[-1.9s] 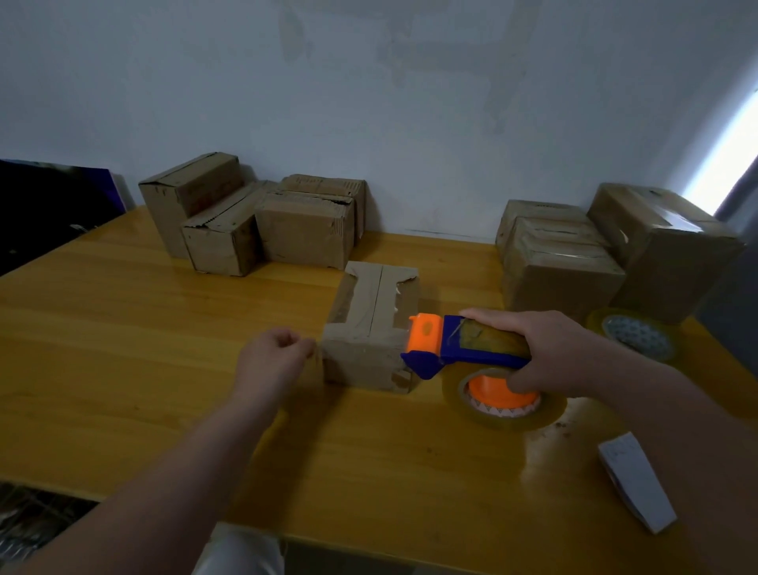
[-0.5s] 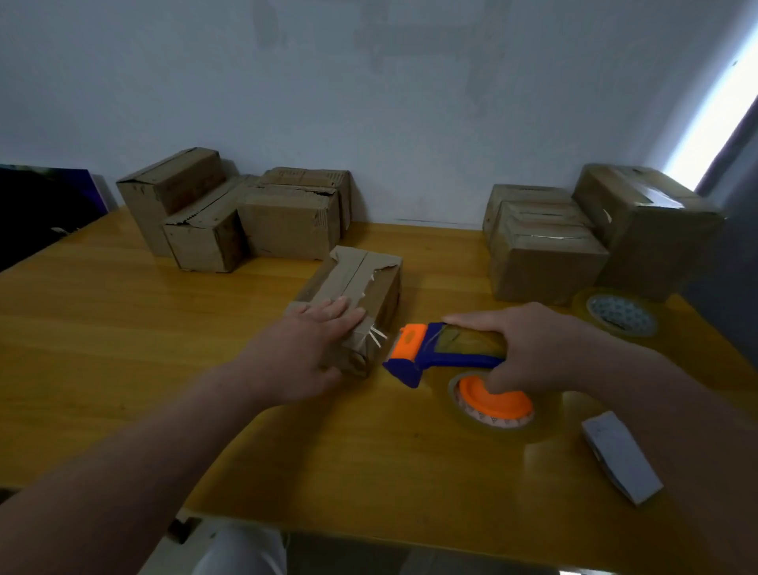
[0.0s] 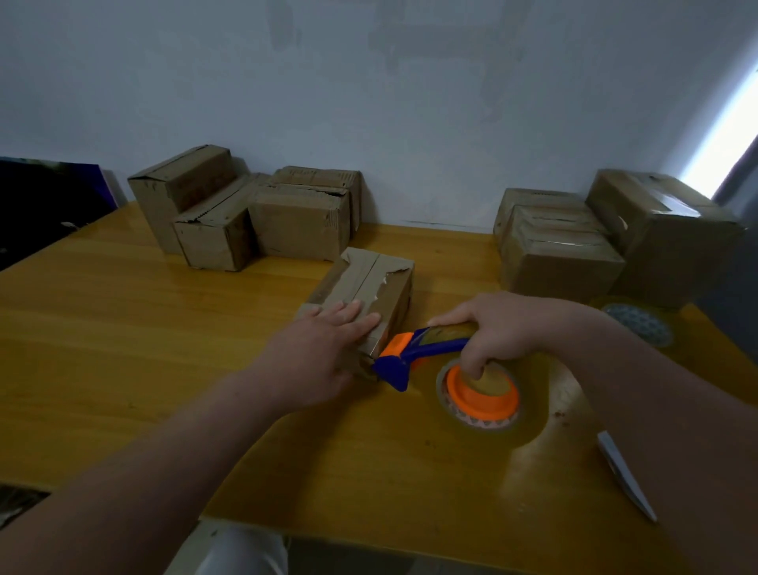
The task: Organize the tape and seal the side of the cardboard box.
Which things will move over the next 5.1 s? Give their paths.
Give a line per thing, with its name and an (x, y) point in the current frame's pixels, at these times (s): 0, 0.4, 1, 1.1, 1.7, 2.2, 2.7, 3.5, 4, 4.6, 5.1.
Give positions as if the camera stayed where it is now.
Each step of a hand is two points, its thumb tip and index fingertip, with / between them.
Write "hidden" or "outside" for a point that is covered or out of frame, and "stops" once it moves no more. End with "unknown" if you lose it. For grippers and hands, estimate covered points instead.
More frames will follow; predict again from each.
blue and orange tape dispenser: (464, 370) (462, 379) (491, 355) (499, 331) (484, 350) (495, 353) stops
small cardboard box with torn patches: (359, 308) (359, 311) (361, 312) (362, 313) (356, 298) (375, 353) stops
left hand: (360, 362)/(389, 299) (357, 357)/(388, 299) (349, 342)/(385, 295) (345, 334)/(381, 294) (358, 231)/(373, 232) (403, 245)/(408, 223) (404, 296)/(404, 280) (420, 304)/(432, 280) (419, 307)/(423, 285) (419, 306)/(429, 280) (406, 295)/(421, 281)
right hand: (461, 374)/(417, 325) (460, 375)/(425, 342) (454, 340)/(469, 294) (477, 299)/(490, 267) (464, 330)/(477, 288) (439, 293)/(411, 283) (429, 331)/(428, 273) (466, 315)/(444, 277) (467, 300)/(426, 267) (417, 271)/(413, 264) (433, 233)/(430, 275)

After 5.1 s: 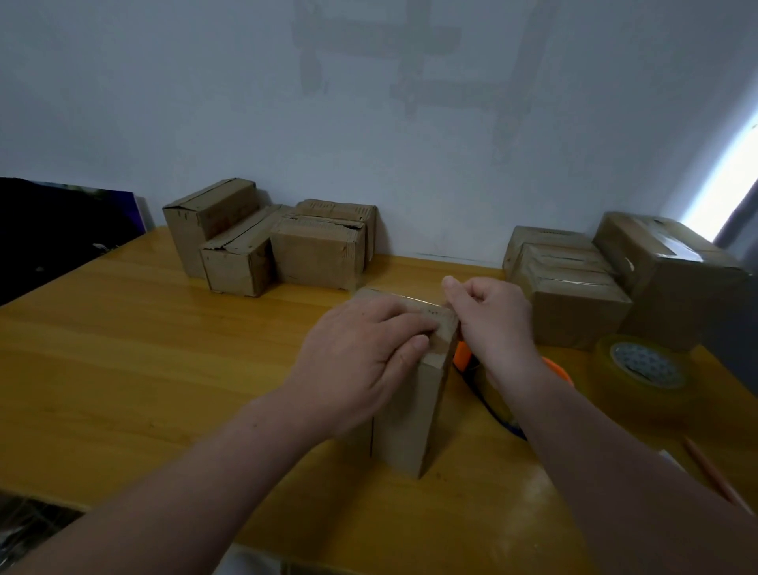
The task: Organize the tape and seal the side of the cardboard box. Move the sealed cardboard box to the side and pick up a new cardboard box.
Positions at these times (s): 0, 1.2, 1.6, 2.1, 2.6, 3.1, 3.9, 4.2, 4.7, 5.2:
small cardboard box with torn patches: (394, 384) (392, 383) (389, 385) (388, 379) (389, 382) (402, 386) (386, 384) (374, 276) (432, 244) (462, 248)
left hand: (425, 330)/(437, 316) (378, 307)/(390, 297) (380, 309)/(387, 313) (377, 306)/(373, 321) (355, 308)/(363, 303) (352, 312)/(362, 303) (349, 300)/(343, 289) (330, 250)/(326, 240) (361, 253)/(358, 231) (351, 252)/(360, 227)
right hand: (449, 271)/(445, 311) (379, 271)/(396, 297) (375, 277)/(384, 293) (414, 265)/(385, 294) (387, 304)/(366, 280) (432, 325)/(398, 304) (383, 358)/(395, 273) (383, 308)/(392, 214) (439, 271)/(437, 236) (440, 264)/(433, 258)

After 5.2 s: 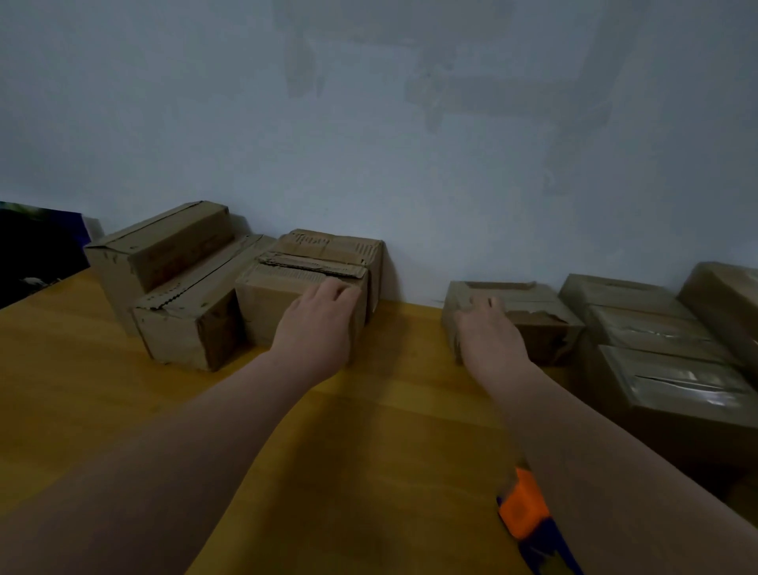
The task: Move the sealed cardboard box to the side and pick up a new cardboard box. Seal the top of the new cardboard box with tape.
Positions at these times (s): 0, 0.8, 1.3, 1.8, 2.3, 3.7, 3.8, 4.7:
blue and orange tape dispenser: (545, 528) (545, 528) (545, 528) (556, 522) (554, 466) (514, 426) (516, 427) (500, 442)
cardboard box with ribbed edges: (296, 306) (304, 303) (310, 340) outside outside outside outside outside
left hand: (346, 317)/(359, 280) (331, 323)/(340, 261) (355, 315)/(343, 297) (447, 444)/(463, 425) outside/(411, 480) outside/(441, 486) outside/(421, 483) (288, 513)/(307, 519)
right hand: (471, 333)/(461, 322) (396, 325)/(385, 289) (401, 349)/(408, 308) (574, 574)/(580, 532) (631, 549)/(614, 467) outside/(523, 398) outside/(521, 398) outside/(446, 422)

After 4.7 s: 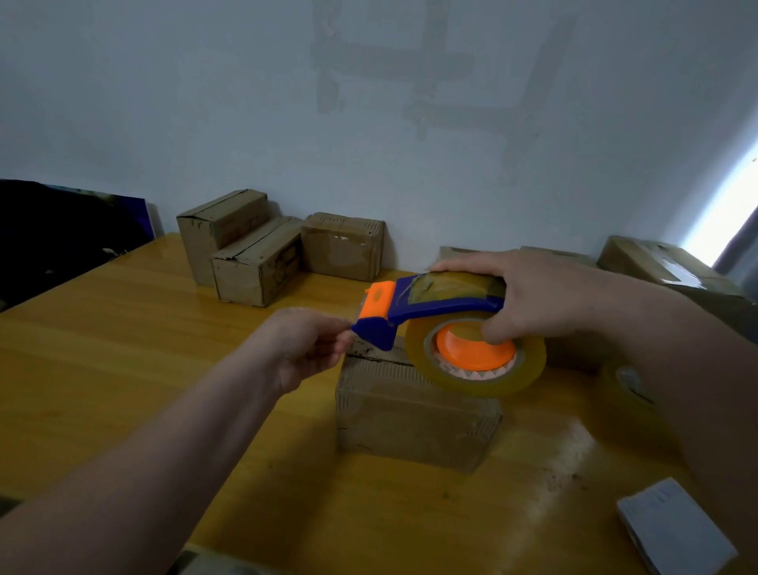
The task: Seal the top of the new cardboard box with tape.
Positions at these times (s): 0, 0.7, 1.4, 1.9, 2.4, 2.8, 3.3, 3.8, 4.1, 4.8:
blue and orange tape dispenser: (458, 326) (461, 329) (464, 328) (461, 328) (456, 327) (457, 329) (510, 344) (466, 335) (467, 338) (508, 385)
cardboard box with ribbed edges: (417, 408) (417, 408) (417, 408) (419, 409) (415, 407) (415, 405) (412, 401) (376, 391) (378, 392) (381, 385)
left hand: (347, 325)/(356, 330) (313, 347)/(316, 362) (334, 369)/(331, 383) (378, 375)/(373, 346) (400, 374)/(406, 330) (400, 368)/(410, 338) (420, 385)/(416, 329) (383, 393)/(403, 332) (395, 396)/(408, 334) (453, 419)/(430, 319)
right hand: (469, 331)/(421, 262) (441, 318)/(399, 278) (439, 318)/(399, 279) (437, 320)/(398, 280) (433, 315)/(406, 271) (436, 308)/(418, 269) (517, 337)/(477, 287) (470, 326)/(442, 274) (482, 335)/(450, 279) (540, 411)/(501, 328)

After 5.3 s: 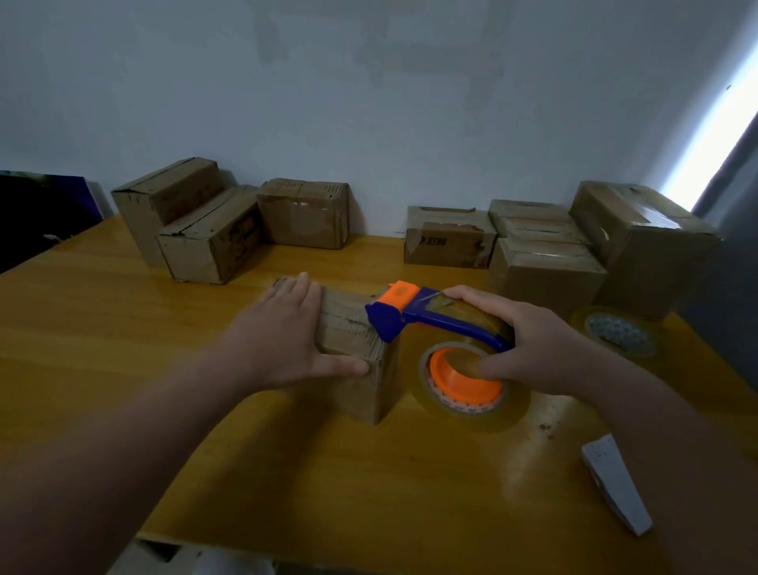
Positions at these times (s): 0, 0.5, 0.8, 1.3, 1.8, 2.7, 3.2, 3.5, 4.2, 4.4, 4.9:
blue and orange tape dispenser: (452, 349) (424, 356) (460, 376) (459, 394) (451, 366) (475, 403) (485, 362) (489, 325) (466, 346) stops
cardboard box with ribbed edges: (329, 350) (308, 340) (315, 342) (315, 342) (312, 338) (306, 333) (312, 326) (346, 330) (344, 324) (342, 320) (355, 324)
left hand: (372, 366)/(325, 273) (368, 358)/(373, 293) (365, 361)/(370, 286) (366, 363)/(372, 286) (363, 361)/(372, 285) (380, 309)/(362, 278) (376, 328)/(374, 272) (380, 342)/(399, 291) (354, 341)/(390, 289) (369, 345)/(375, 277) (390, 346)/(387, 286)
right hand: (465, 369)/(437, 286) (426, 387)/(417, 297) (464, 401)/(444, 319) (453, 410)/(422, 336) (428, 354)/(398, 312) (446, 381)/(437, 339) (463, 334)/(467, 288) (486, 336)/(503, 260) (461, 383)/(481, 315) (455, 371)/(483, 329) (464, 384)/(484, 327)

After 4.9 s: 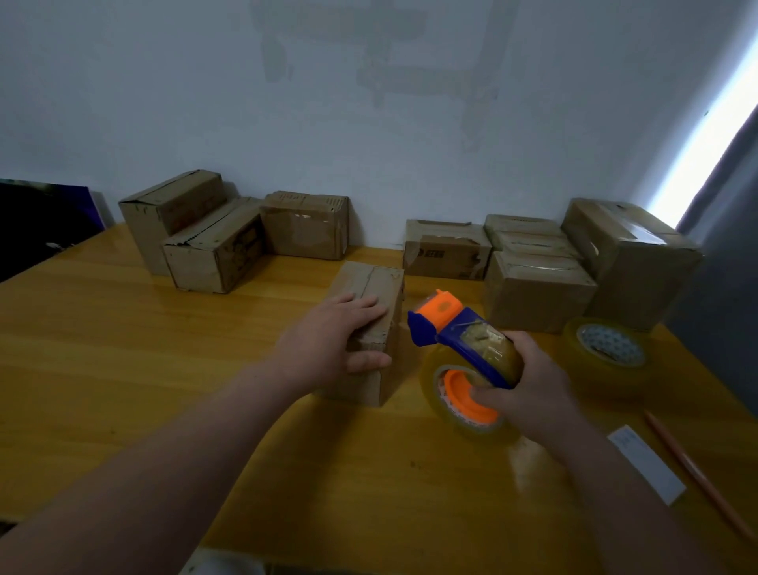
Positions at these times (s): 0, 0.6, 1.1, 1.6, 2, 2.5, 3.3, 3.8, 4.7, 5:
blue and orange tape dispenser: (468, 358) (474, 324) (457, 333) (454, 335) (448, 344) (492, 349) (463, 373) (459, 378) stops
left hand: (393, 354)/(390, 296) (390, 277)/(390, 297) (371, 284)/(379, 309) (377, 312)/(383, 312) (360, 312)/(363, 315) (287, 308)/(280, 320) (303, 339)/(299, 348) (298, 298)/(326, 310) (404, 361)/(372, 308) (420, 366)/(398, 316)
right hand: (463, 390)/(483, 336) (473, 363)/(494, 289) (455, 369)/(477, 301) (451, 373)/(471, 303) (451, 378)/(458, 294) (498, 374)/(475, 298) (475, 397)/(448, 326) (473, 403)/(449, 330) (470, 400)/(451, 329) (465, 405)/(452, 330)

